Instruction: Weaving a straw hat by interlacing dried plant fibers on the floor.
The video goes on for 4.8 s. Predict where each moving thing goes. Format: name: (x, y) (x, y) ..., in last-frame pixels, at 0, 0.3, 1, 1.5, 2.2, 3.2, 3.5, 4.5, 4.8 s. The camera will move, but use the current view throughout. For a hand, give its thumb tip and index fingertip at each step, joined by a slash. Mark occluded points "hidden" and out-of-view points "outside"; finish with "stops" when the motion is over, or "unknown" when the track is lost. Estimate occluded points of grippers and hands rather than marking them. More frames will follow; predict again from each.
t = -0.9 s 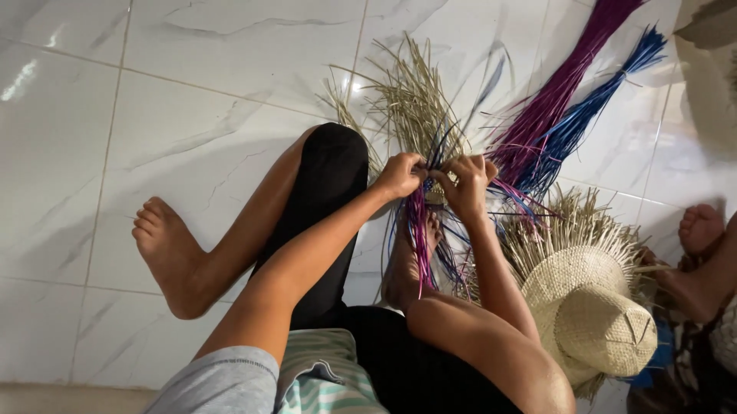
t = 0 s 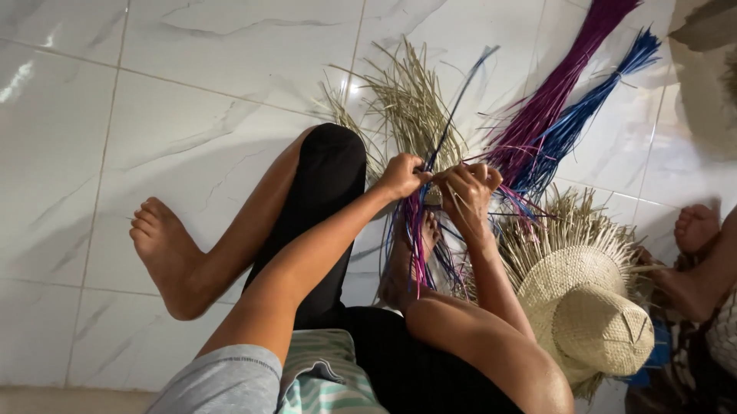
partly woven straw hat with loose natural, blue and purple strands: (431, 184) (430, 182) (432, 182) (434, 186) (433, 186) (438, 188) (439, 189) (453, 200) (457, 199)
left hand: (430, 176)/(422, 177) (434, 177)/(423, 177) (435, 175)/(430, 174) (431, 176)/(420, 178) (436, 175)/(427, 179) (438, 180)/(427, 181) (438, 182)/(429, 185) (462, 182)/(436, 181) (440, 139)/(427, 136)
right hand: (434, 179)/(438, 185) (433, 172)/(442, 171) (437, 169)/(443, 167) (441, 178)/(443, 181) (437, 187)/(446, 185) (447, 196)/(455, 199) (458, 176)/(453, 175) (430, 241)/(419, 223) (466, 293)/(453, 279)

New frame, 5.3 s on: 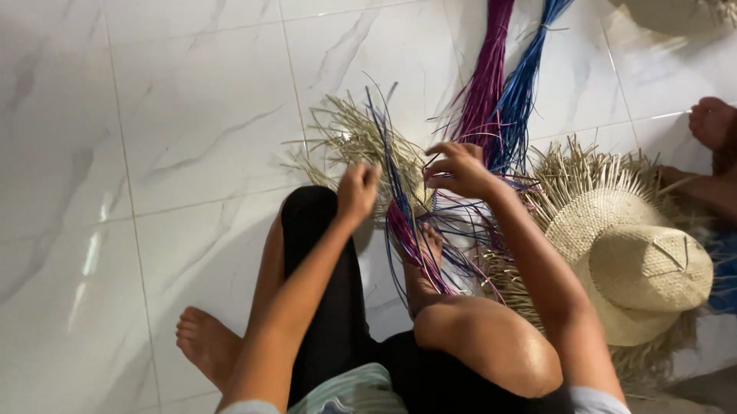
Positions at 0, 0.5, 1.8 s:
left hand: (378, 167)/(371, 176) (391, 196)/(387, 194) (413, 192)/(400, 201)
right hand: (426, 191)/(427, 182) (406, 189)/(409, 180) (472, 252)/(470, 250)

